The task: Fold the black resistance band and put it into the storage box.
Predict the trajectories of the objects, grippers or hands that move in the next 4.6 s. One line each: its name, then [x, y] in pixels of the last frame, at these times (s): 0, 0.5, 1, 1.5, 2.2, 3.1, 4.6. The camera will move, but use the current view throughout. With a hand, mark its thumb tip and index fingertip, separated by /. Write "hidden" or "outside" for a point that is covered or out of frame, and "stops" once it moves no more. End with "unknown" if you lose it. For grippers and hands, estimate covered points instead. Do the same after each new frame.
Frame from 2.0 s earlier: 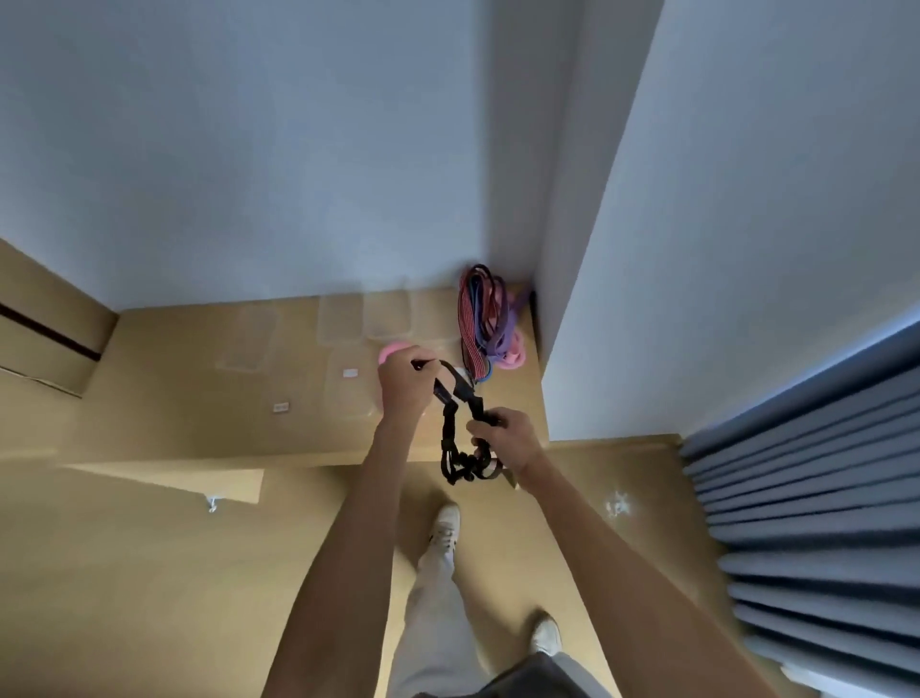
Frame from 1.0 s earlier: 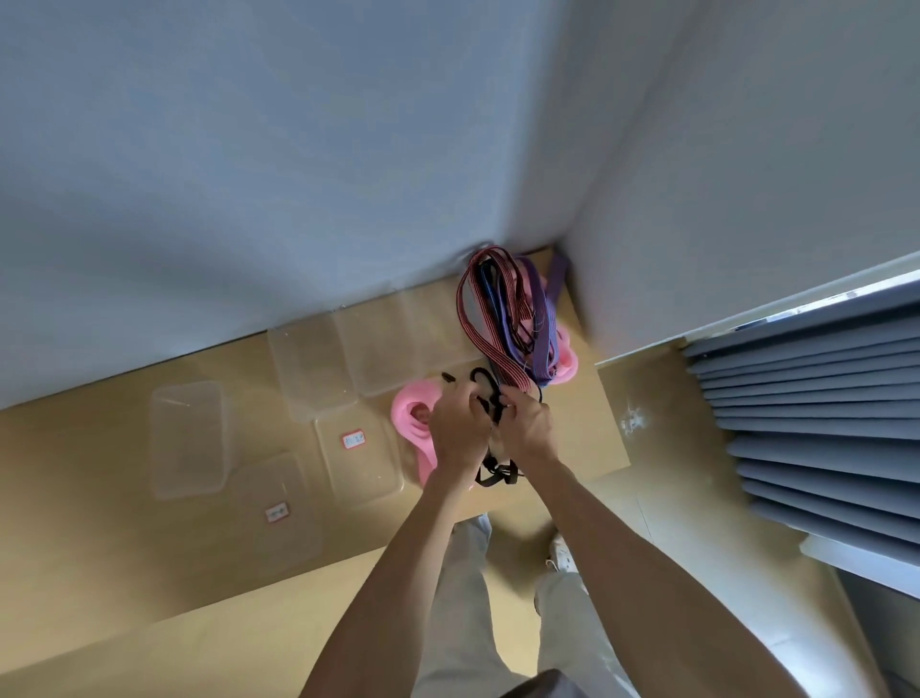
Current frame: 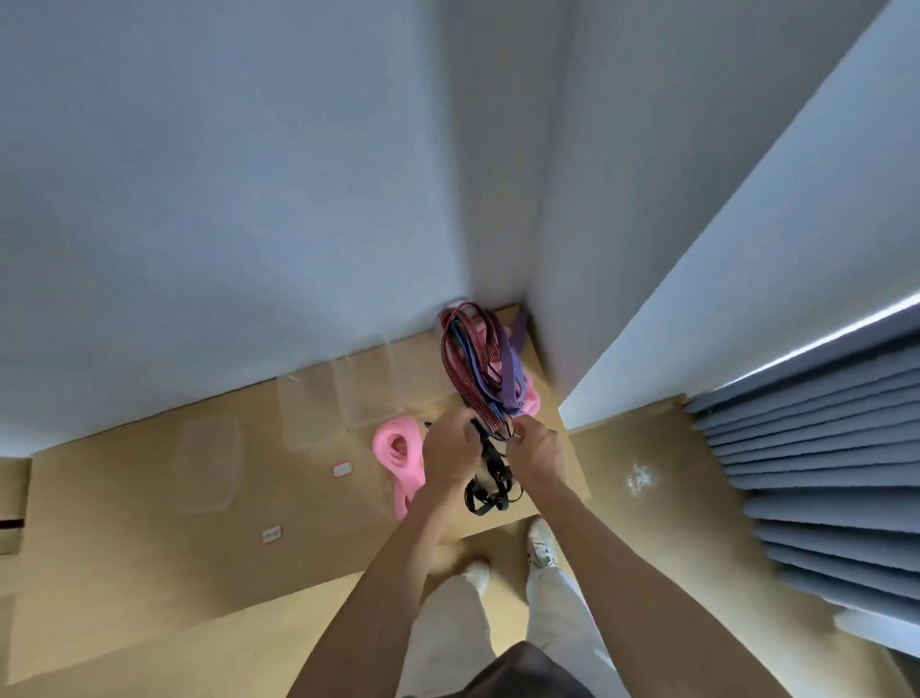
left hand: [465, 430]/[477, 427] [628, 518]/[642, 504] outside outside outside outside outside
right hand: [524, 445]/[508, 436] [638, 576]/[646, 534] outside outside outside outside outside

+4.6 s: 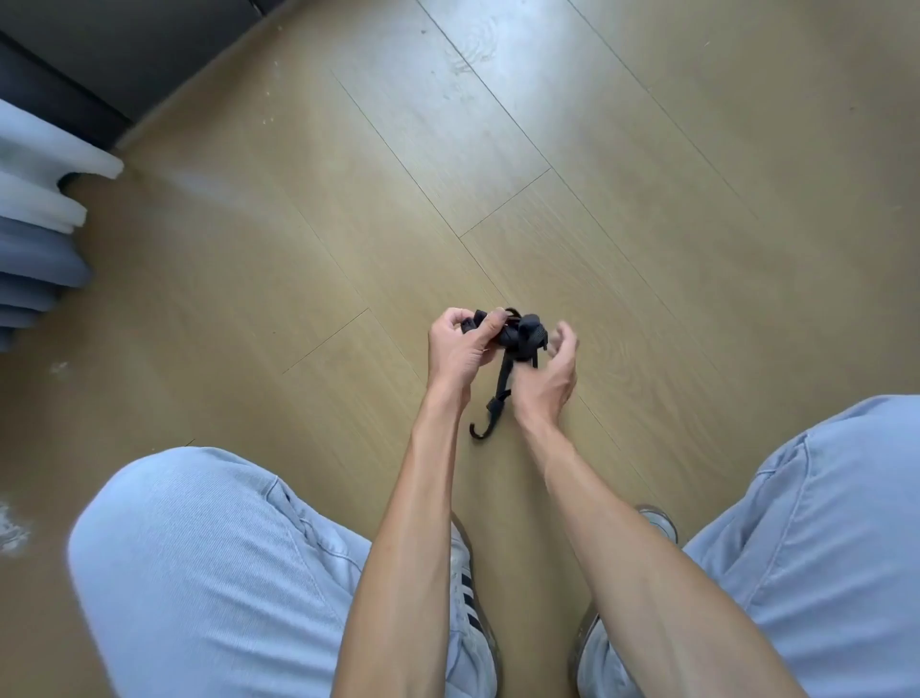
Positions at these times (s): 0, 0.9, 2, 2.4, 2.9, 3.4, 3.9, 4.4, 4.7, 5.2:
black resistance band with hooks: [512, 343] [478, 198] hidden hidden hidden hidden hidden hidden hidden hidden
left hand: [501, 313]/[478, 324] [415, 191]/[433, 226] unknown
right hand: [522, 358]/[552, 327] [529, 162]/[521, 207] unknown

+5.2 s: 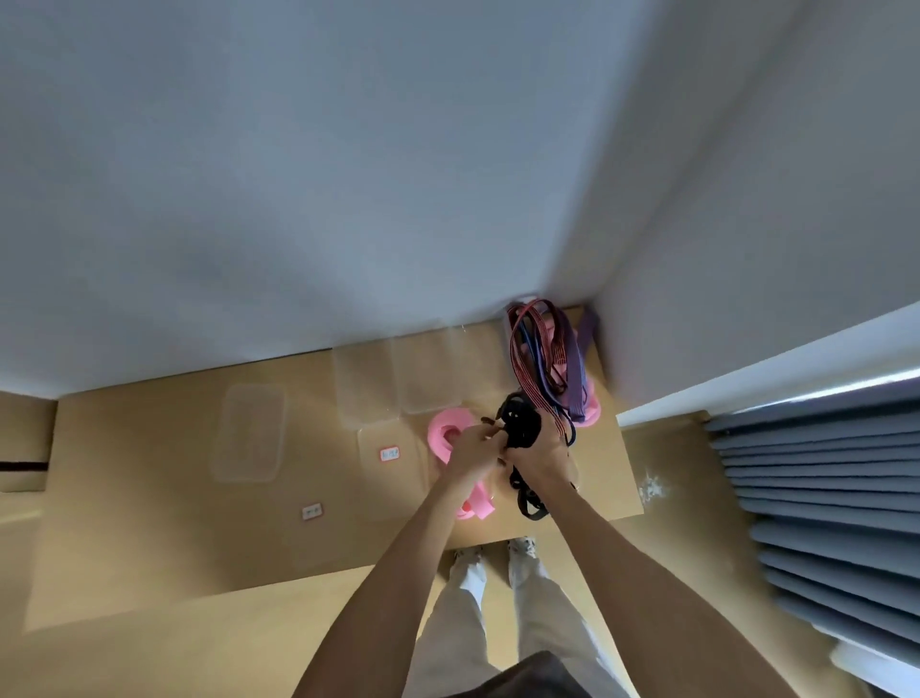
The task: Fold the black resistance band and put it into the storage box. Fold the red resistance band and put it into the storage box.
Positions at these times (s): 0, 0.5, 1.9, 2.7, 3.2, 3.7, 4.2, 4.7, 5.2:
red striped resistance band: [535, 357] [535, 357] [612, 145] [567, 262] [588, 296] [570, 292] [537, 281] [375, 341] [235, 486]
left hand: [498, 441]/[510, 447] [494, 428]/[497, 433] [684, 49]/[673, 63] [539, 328]/[551, 346] [563, 337]/[554, 339] [534, 318]/[539, 330] [561, 336]/[545, 242] [377, 399]/[371, 391] [218, 523]/[224, 519]
right hand: [505, 450]/[528, 417] [554, 412]/[552, 398] [587, 255]/[588, 240] [614, 278]/[592, 253] [646, 297]/[623, 276] [613, 297]/[600, 299] [575, 233]/[547, 228] [434, 289]/[417, 261] [280, 461]/[314, 423]

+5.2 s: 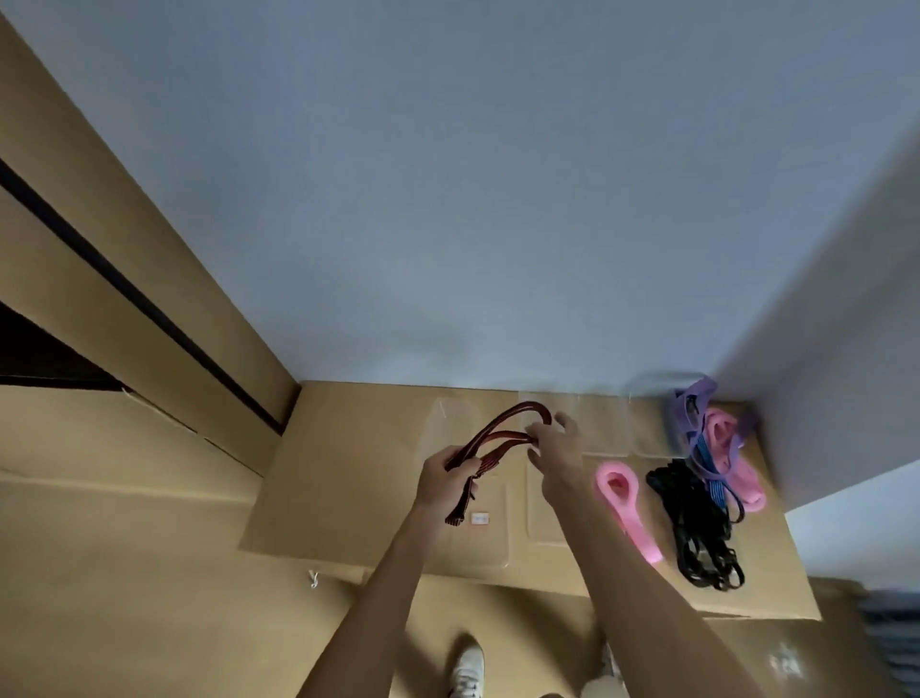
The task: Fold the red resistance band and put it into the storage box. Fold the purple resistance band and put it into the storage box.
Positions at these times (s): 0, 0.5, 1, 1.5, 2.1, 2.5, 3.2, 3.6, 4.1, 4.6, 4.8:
red striped resistance band: [496, 440] [471, 499] [474, 498] [470, 514] [468, 492] [465, 464] [486, 455] stops
clear plastic storage box: [448, 429] [448, 429] [448, 429] [448, 429] [446, 412] stops
left hand: [474, 466]/[479, 465] [448, 530]/[446, 536] [469, 521]/[462, 527] [455, 506]/[450, 505] [441, 460]/[432, 463] [444, 449]/[445, 454] [449, 474]/[446, 460] [500, 455]/[505, 440] [672, 438]/[675, 425] [703, 389]/[696, 410] [716, 410]/[712, 416]
right hand: [530, 431]/[548, 416] [488, 498]/[497, 483] [480, 496]/[485, 481] [471, 520]/[478, 512] [486, 481]/[487, 474] [480, 433]/[478, 429] [481, 486]/[492, 484] [535, 462]/[542, 443] [738, 460]/[732, 451] [754, 437]/[748, 428] [751, 436]/[745, 412]

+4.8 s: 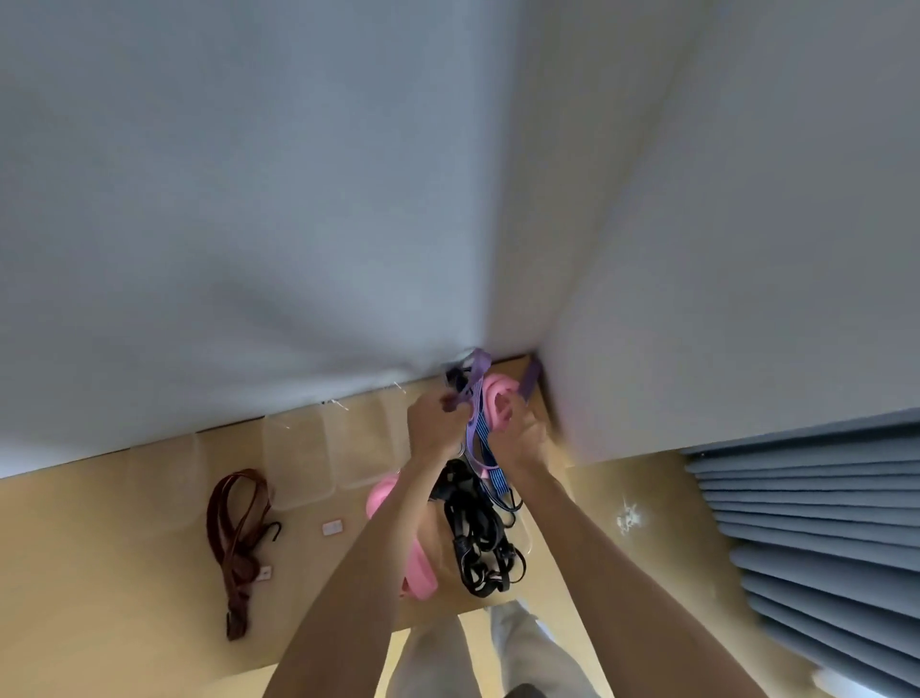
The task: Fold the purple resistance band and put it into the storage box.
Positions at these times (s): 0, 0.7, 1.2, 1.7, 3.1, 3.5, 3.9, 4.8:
purple resistance band: [474, 391] [475, 310] [512, 309] [509, 324] [358, 347] [319, 387] [230, 409] [204, 615]
left hand: [467, 407]/[460, 419] [443, 291]/[451, 259] [474, 412]/[473, 366] [430, 315]/[448, 317] [293, 399]/[297, 406] [302, 395]/[308, 400] [119, 433]/[127, 396] [183, 695]/[184, 667]
right hand: [506, 428]/[502, 394] [462, 345]/[459, 340] [475, 327]/[473, 328] [505, 327]/[509, 338] [349, 363]/[357, 357] [281, 393]/[254, 382] [297, 469]/[299, 473] [190, 606]/[270, 516]

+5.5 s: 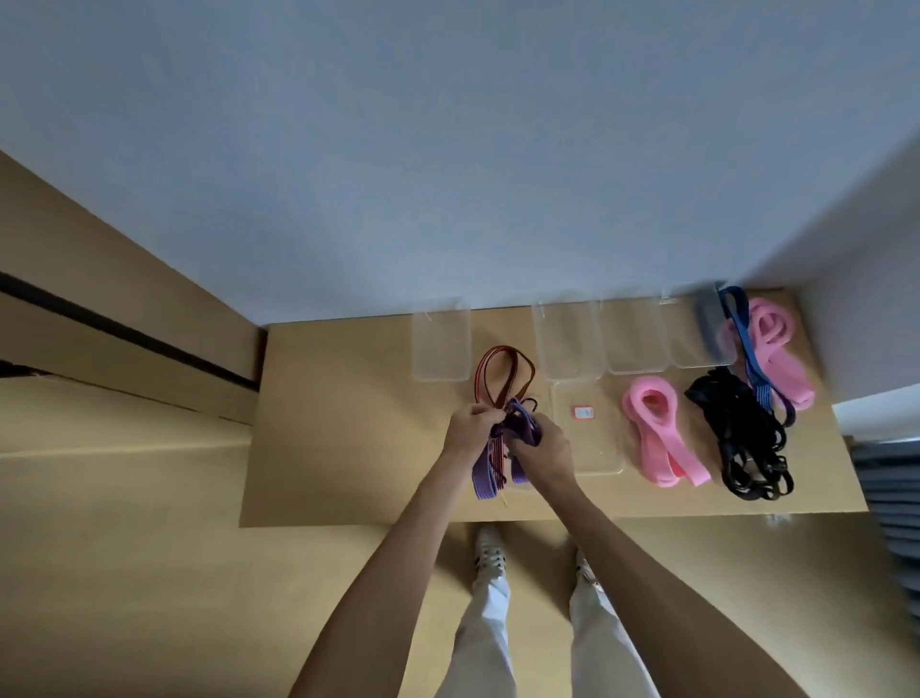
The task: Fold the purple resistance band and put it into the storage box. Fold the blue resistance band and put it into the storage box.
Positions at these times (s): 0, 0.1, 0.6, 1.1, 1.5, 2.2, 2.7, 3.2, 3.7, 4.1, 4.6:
purple resistance band: [503, 439] [499, 432] [486, 446] stops
blue striped resistance band: [753, 357] [753, 357] [753, 357] [753, 357] [753, 357] [745, 344] [765, 323] [855, 279] outside [841, 231] [666, 250]
left hand: [502, 414]/[501, 417] [494, 410]/[492, 410] [489, 405]/[492, 395] [700, 365]/[706, 350] [809, 364]/[811, 365] [760, 349]/[768, 353] [767, 327]/[777, 323] [901, 301]/outside [919, 239]/outside [879, 207]/outside [694, 185]/[747, 124]
right hand: [511, 441]/[511, 429] [505, 431]/[507, 416] [524, 424]/[537, 388] [765, 391]/[766, 366] [858, 412]/[846, 389] [787, 391]/[775, 383] [799, 356]/[796, 352] [894, 256]/[874, 244] outside outside [669, 294]/[660, 259]

